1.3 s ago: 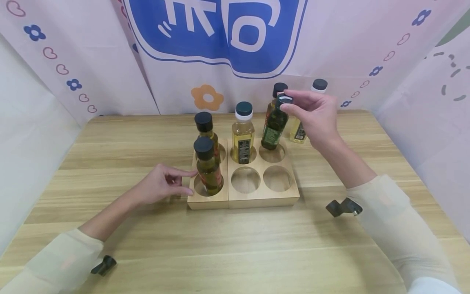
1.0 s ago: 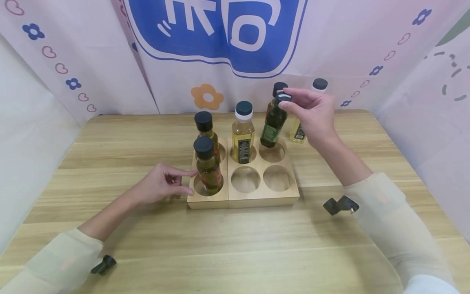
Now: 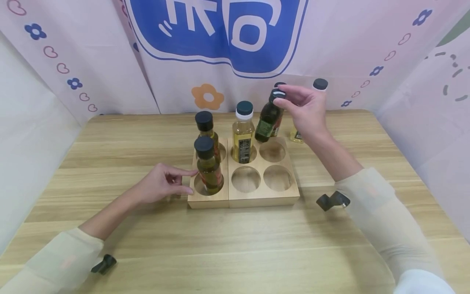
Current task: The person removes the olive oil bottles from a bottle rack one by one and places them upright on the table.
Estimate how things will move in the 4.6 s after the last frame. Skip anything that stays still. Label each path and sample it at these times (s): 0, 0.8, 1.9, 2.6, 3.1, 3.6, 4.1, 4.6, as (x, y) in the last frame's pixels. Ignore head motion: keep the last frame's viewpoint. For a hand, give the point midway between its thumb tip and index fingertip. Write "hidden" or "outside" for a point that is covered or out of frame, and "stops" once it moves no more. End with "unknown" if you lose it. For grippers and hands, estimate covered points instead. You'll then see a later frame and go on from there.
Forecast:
small dark green olive oil bottle: (269, 118) (263, 115) (257, 111) (254, 113) stops
right hand: (269, 94) (262, 94) (254, 90) (246, 95) (246, 97) (242, 100) stops

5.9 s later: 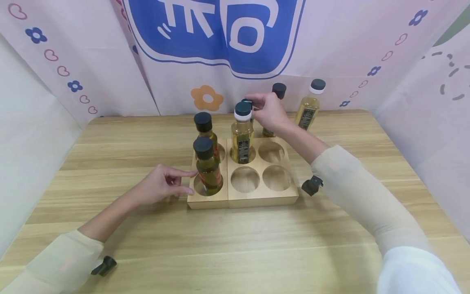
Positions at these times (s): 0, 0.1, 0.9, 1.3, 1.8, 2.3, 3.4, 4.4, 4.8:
tall clear oil bottle with black label: (242, 136) (242, 136) (242, 136) (242, 136) (242, 136) (243, 136) (244, 131) (247, 121) (245, 118)
right hand: (239, 105) (240, 104) (246, 102) (241, 103) (232, 110) (232, 112) (236, 102) (241, 87) (240, 84)

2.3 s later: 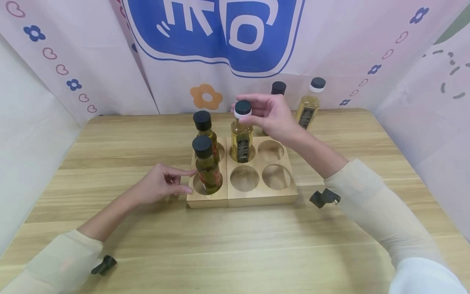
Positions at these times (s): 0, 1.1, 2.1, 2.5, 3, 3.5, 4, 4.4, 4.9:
tall clear oil bottle with black label: (242, 135) (244, 130) (247, 120) (244, 117) (245, 113) (242, 111) (239, 108) (236, 107) (233, 105)
right hand: (231, 110) (235, 101) (241, 85) (239, 82) (239, 79) (237, 76) (235, 74) (231, 73) (226, 73)

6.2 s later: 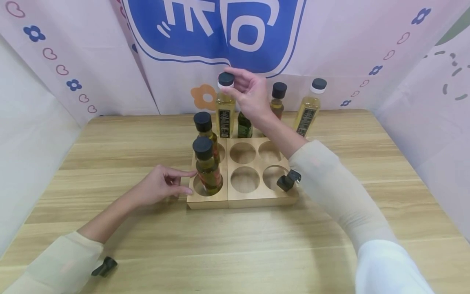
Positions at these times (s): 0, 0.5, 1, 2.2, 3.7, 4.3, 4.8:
right hand: (216, 80) (209, 88) (210, 90) (210, 84) (262, 136) (276, 154) (279, 157)

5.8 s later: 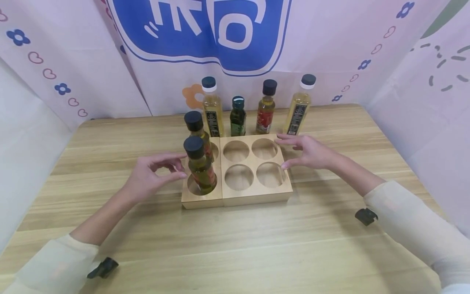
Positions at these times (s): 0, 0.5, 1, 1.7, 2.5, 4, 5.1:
olive oil bottle with red label and black cap: (201, 167) (201, 167) (201, 167) (202, 166) (201, 166) (199, 164) (174, 148)
left hand: (180, 167) (182, 158) (189, 152) (194, 148) (197, 151) (191, 142) (161, 114)

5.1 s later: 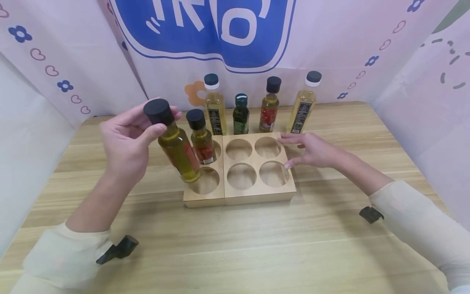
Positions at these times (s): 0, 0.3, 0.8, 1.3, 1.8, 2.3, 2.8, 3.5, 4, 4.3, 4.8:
olive oil bottle with red label and black cap: (176, 146) (169, 142) (160, 134) (162, 131) (162, 130) (165, 126) (171, 122) (178, 119) stops
left hand: (162, 112) (153, 106) (145, 101) (147, 101) (147, 102) (151, 99) (156, 96) (168, 94) (171, 94) stops

